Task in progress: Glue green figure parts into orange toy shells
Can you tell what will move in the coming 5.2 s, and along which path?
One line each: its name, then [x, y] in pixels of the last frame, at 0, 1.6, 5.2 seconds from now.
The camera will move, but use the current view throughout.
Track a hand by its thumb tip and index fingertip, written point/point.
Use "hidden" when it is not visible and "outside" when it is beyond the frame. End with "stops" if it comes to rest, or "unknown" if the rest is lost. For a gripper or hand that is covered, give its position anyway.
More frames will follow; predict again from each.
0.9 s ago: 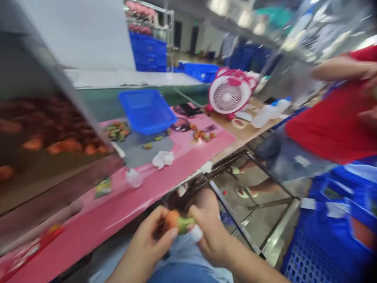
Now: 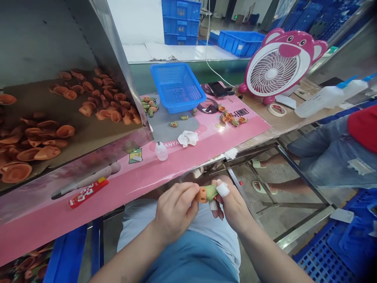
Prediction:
right hand: [215, 181]/[216, 203] [195, 145]/[201, 132] [159, 157]/[165, 146]

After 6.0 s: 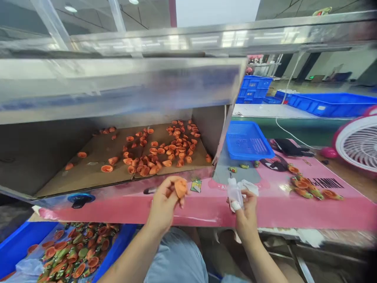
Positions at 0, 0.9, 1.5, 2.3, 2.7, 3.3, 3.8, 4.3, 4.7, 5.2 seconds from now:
clear glue squeeze bottle: [235, 195] outside outside outside outside outside outside outside outside outside
orange toy shell: [180, 188] [224, 273] [226, 276] [227, 277] [227, 277] [227, 274] [223, 269] [221, 266] [221, 266] [223, 270]
left hand: [183, 185]/[182, 183] [226, 270]/[228, 267] [228, 272]/[230, 269] [229, 273]/[231, 270] [229, 273]/[230, 270] [229, 269]/[230, 268] [225, 264]/[226, 263] [223, 260]/[223, 259] [223, 263]/[224, 260] [224, 267]/[227, 264]
right hand: [234, 200]/[239, 192] outside outside outside outside outside outside outside outside outside

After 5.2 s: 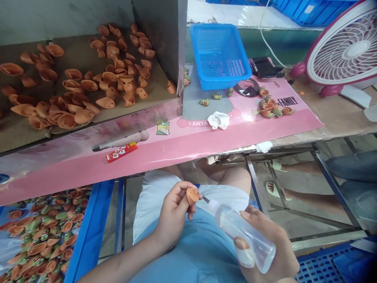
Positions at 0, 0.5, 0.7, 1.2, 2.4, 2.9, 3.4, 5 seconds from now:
clear glue squeeze bottle: [244, 234] [239, 235] [240, 238] [241, 240] [243, 238] [246, 241] [247, 241] [186, 129]
right hand: [238, 237]/[249, 215] [234, 234]/[241, 215] [236, 239]/[244, 219] [235, 238]/[240, 221] [241, 237]/[247, 221] [241, 242]/[240, 221] [242, 237]/[248, 220] [198, 102]/[200, 99]

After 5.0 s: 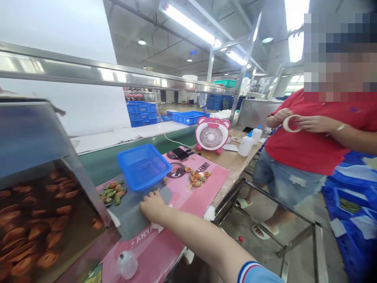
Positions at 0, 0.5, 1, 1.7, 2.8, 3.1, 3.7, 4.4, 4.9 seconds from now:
green figure part: hidden [174, 198] [181, 217] outside outside outside outside outside outside
right hand: [141, 212]/[142, 208] [170, 202]/[172, 197] [186, 216]/[184, 213] outside outside outside outside outside outside

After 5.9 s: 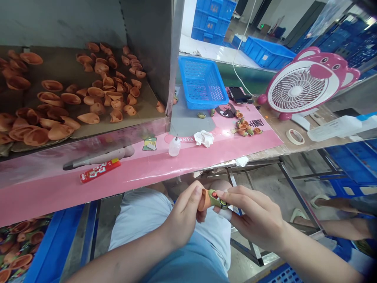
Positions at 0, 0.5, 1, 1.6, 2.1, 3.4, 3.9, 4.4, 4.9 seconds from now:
orange toy shell: [204, 200] [205, 201] [211, 189] [203, 193] [203, 195] [204, 194] [204, 193] [203, 198] [204, 201]
green figure part: [217, 200] [217, 201] [222, 188] [218, 196] [217, 199] [218, 202] [215, 200] [212, 206] [213, 210]
left hand: [201, 184]/[209, 206] [205, 188]/[209, 210] [199, 193]/[204, 185] [205, 198]/[204, 200] [210, 202]/[202, 201] [207, 204]/[204, 199] [196, 193]/[202, 190] [201, 191]/[203, 195] [204, 194]/[204, 201]
right hand: [228, 205]/[217, 195] [227, 206]/[216, 198] [219, 192]/[223, 188] [221, 201]/[218, 195] [219, 208]/[222, 203] [220, 210]/[220, 202] [227, 205]/[215, 197] [216, 214]/[212, 203] [217, 216]/[214, 208]

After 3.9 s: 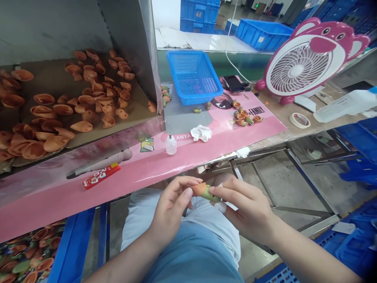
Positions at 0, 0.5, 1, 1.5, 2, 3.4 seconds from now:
orange toy shell: [200, 189] [200, 194] [201, 198] [204, 195] [203, 195] [224, 123]
green figure part: [211, 195] [209, 201] [211, 205] [215, 200] [215, 201] [231, 125]
left hand: [192, 190]/[198, 186] [197, 187]/[200, 191] [200, 190]/[201, 197] [198, 188]/[201, 185] [197, 189]/[198, 177] [157, 191]/[157, 181]
right hand: [225, 199]/[210, 193] [213, 210]/[209, 198] [216, 211]/[211, 203] [217, 207]/[215, 198] [217, 209]/[216, 199] [230, 128]/[232, 126]

